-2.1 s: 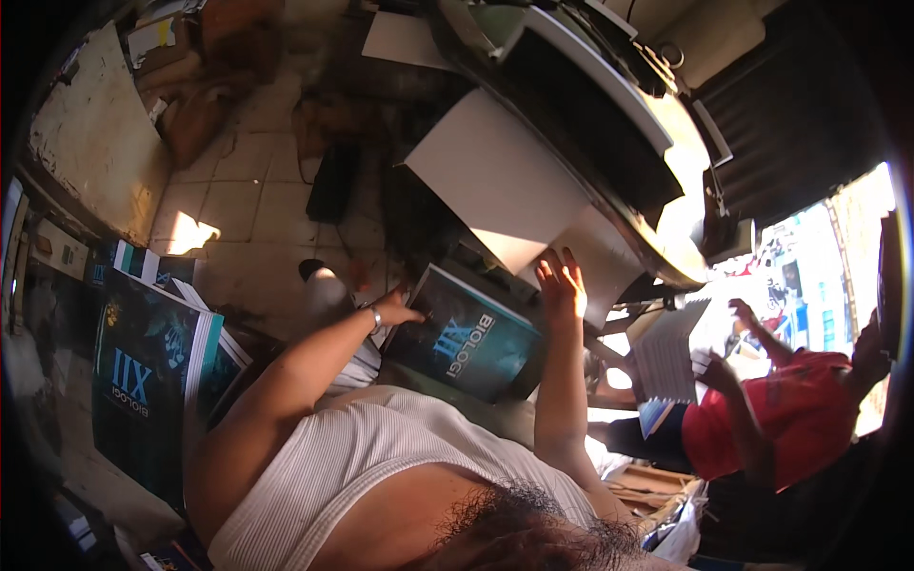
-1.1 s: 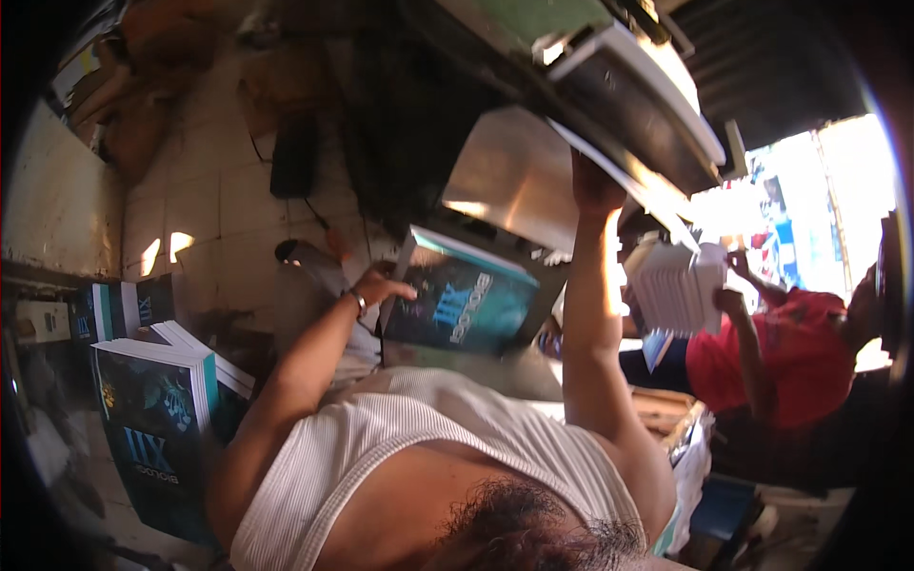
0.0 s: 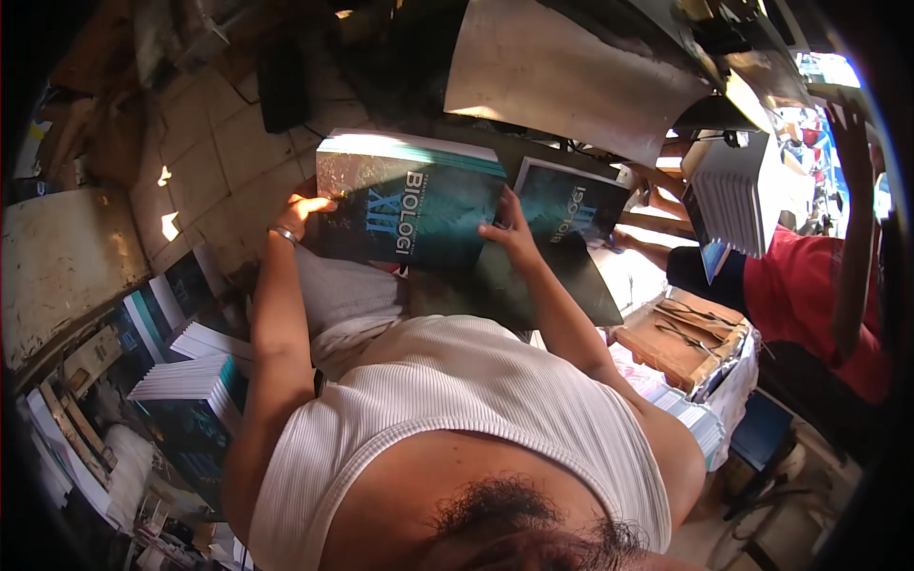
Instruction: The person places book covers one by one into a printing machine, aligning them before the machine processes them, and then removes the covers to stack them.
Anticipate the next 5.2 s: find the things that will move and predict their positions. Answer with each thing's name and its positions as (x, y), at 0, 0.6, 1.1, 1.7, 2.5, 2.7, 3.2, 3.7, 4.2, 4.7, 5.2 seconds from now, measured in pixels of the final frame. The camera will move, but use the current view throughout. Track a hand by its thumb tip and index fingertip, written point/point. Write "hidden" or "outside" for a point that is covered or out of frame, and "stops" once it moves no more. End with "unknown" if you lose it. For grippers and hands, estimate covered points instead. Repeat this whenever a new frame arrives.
stack of teal Biologi books: (408, 204) (428, 218) (349, 344) (196, 463) stops
teal Biologi book: hidden hidden outside outside (503, 52) (559, 70) (655, 32) (591, 128) (559, 196) (519, 191) (477, 194)
left hand: (329, 207)/(334, 201) (356, 221)/(340, 183) (280, 519)/outside (219, 523)/(209, 529) (259, 512)/(255, 522) (321, 452)/(317, 455) (326, 365)/(326, 366) (400, 274)/(392, 275) (423, 251)/(417, 247) (419, 227)/(400, 195) (413, 235)/(399, 205)
right hand: (484, 230)/(509, 187) (516, 229)/(507, 199) (550, 77)/(538, 19) (183, 394)/(173, 410) (615, 66)/(597, 37) (634, 24)/outside (654, 37)/(657, 12) (605, 167)/(597, 160) (592, 232)/(606, 222) (552, 235)/(569, 221) (455, 231)/(464, 184)

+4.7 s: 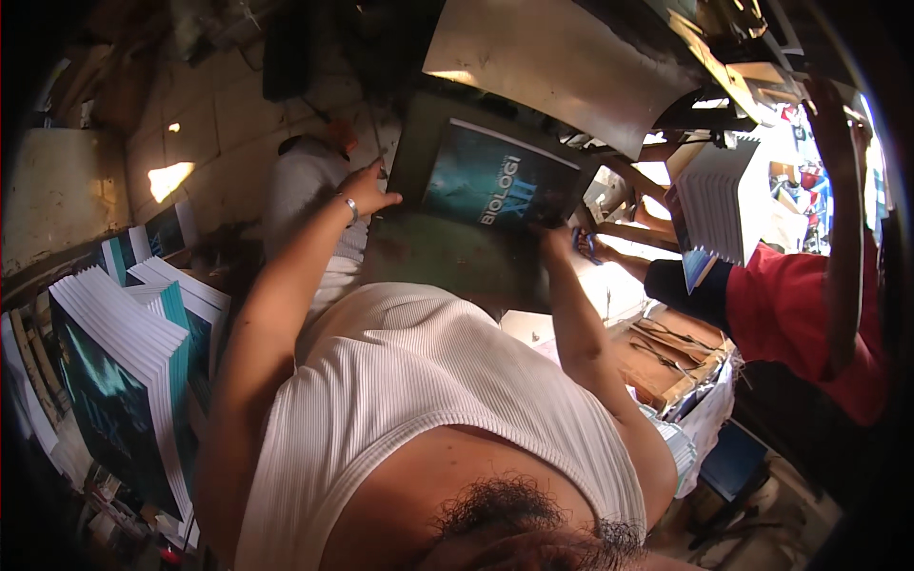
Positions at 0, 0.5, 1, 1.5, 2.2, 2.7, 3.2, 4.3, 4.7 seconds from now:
teal Biologi book: (503, 178) (458, 169) (458, 166) (459, 167) (459, 167) (459, 167) (459, 167) hidden hidden
teal Biologi book: hidden outside outside outside outside (628, 9) (531, 106) (462, 169) (466, 169)
left hand: (396, 195)/(382, 163) (389, 206)/(380, 176) (391, 206)/(379, 176) (396, 201)/(384, 175) (400, 188)/(392, 166) (400, 185)/(392, 171) (395, 184)/(393, 180) (395, 205)/(386, 179) (396, 203)/(386, 178)
right hand: (532, 227)/(550, 216) (430, 202)/(445, 153) (459, 214)/(445, 176) (534, 97)/(532, 77) outside (658, 14)/outside (551, 145)/(542, 140) (428, 200)/(442, 149) (436, 214)/(429, 171)

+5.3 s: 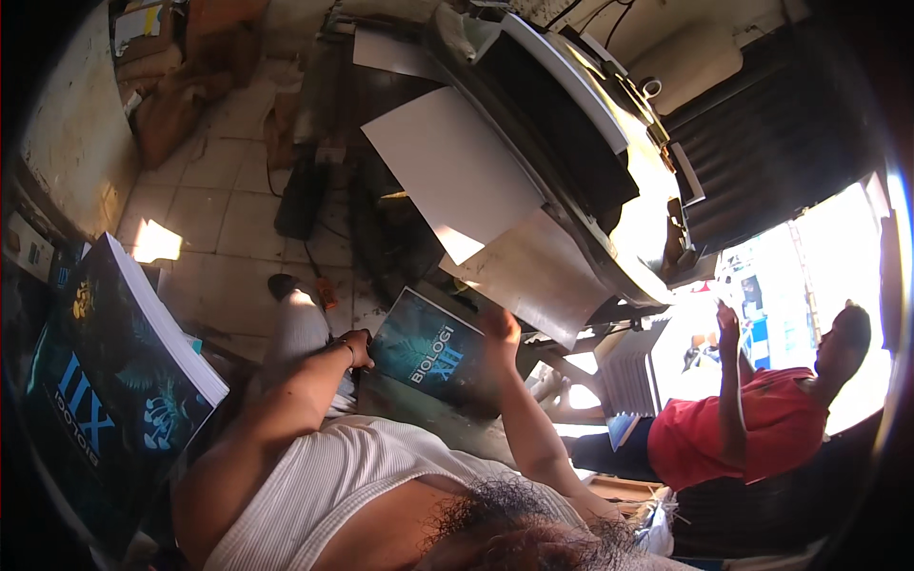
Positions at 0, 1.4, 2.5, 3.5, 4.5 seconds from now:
teal Biologi book: (453, 171) (562, 228) (451, 356) (443, 362) (438, 357)
right hand: (483, 322)/(486, 308) (581, 244)/(588, 228) (463, 386)/(490, 393) (431, 376)/(484, 349) (496, 355)/(515, 327)

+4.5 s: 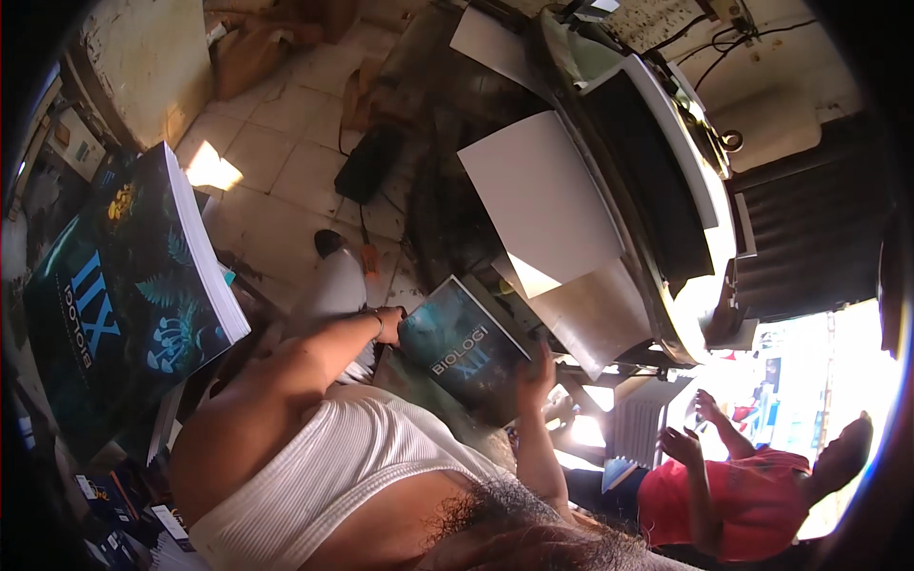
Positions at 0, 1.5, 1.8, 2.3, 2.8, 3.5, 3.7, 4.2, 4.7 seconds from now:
teal Biologi book: (464, 350) (439, 337) (439, 337) hidden hidden hidden hidden hidden hidden
teal Biologi book: (540, 200) (605, 286) (526, 319) (463, 345) stops
teal Biologi book: hidden hidden hidden hidden (535, 161) (535, 161) (535, 161) (535, 161) (582, 263)
left hand: (398, 347)/(401, 320) (415, 331)/(415, 312) (403, 323)/(403, 305) (398, 345)/(391, 331) (394, 345)/(395, 320) stops
right hand: (520, 362)/(547, 340) (602, 321)/(599, 314) (526, 358)/(522, 356) (474, 391)/(497, 384) (410, 353)/(436, 314) (506, 392)/(549, 370) (631, 383)/(683, 427) (698, 381)/(731, 423) (597, 310)/(599, 287)

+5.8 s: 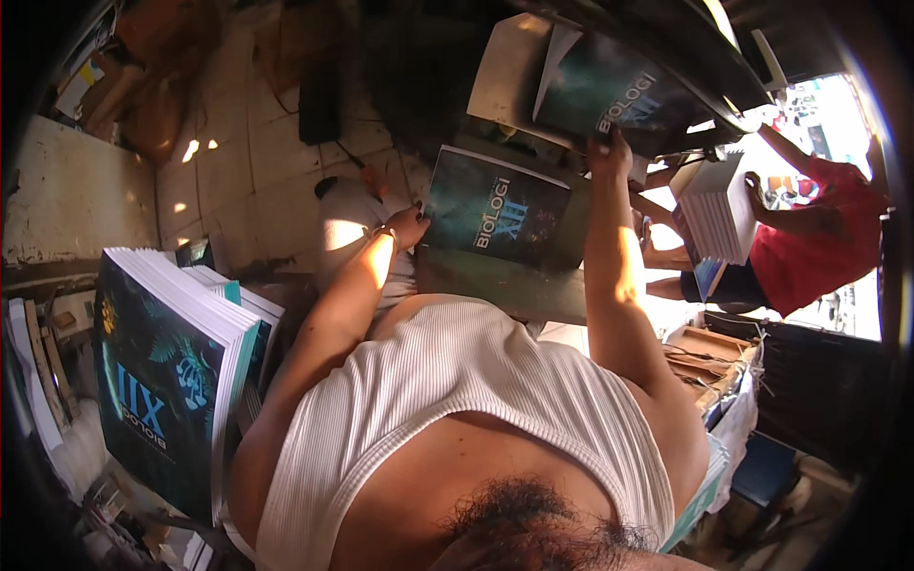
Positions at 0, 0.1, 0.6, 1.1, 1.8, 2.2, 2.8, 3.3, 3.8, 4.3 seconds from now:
teal Biologi book: (611, 93) (596, 116) (497, 209) stops
teal Biologi book: hidden hidden hidden outside outside outside outside (616, 44) (652, 83) (613, 101)
left hand: (430, 225)/(418, 207) (430, 223)/(419, 201) (426, 209)/(421, 198) (458, 156)/(456, 148) (457, 158)/(454, 148) (390, 234)/(364, 196) (379, 230)/(366, 198) (380, 238)/(361, 200) (377, 243)/(355, 203) (367, 235)/(352, 203)
right hand: (614, 128)/(614, 120) (610, 149)/(610, 145) (516, 191)/(506, 163) (488, 173)/(490, 161) (557, 192)/(564, 184) (543, 111)/(540, 103) (572, 1)/outside (611, 32)/(610, 7) (659, 62)/(642, 34) (597, 127)/(594, 121)

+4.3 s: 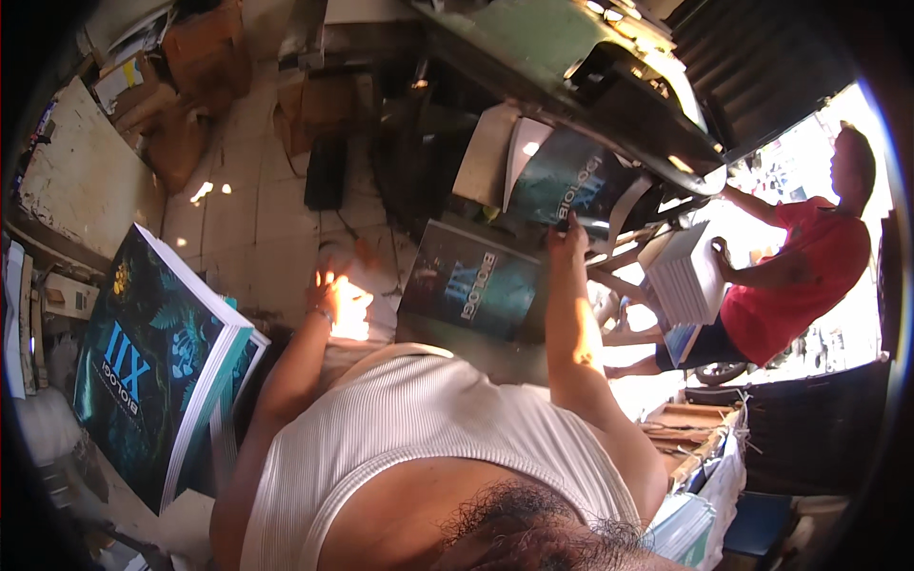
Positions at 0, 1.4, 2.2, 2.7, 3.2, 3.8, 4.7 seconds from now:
teal Biologi book: (574, 178) (468, 280) (462, 281) (468, 282) (468, 282) (468, 282) hidden
teal Biologi book: hidden (398, 69) (398, 69) (516, 112) (569, 110) (582, 140) (467, 287)
left hand: (351, 299)/(341, 267) (426, 224)/(428, 215) (423, 251)/(415, 252) (398, 256)/(384, 248) (386, 259)/(377, 248) (385, 261)/(378, 250) (419, 242)/(412, 223)
right hand: (564, 207)/(563, 202) (490, 253)/(497, 248) (523, 266)/(537, 262) (550, 141)/(537, 124) (561, 108)/(559, 89) (586, 150)/(583, 138) (489, 266)/(484, 242)

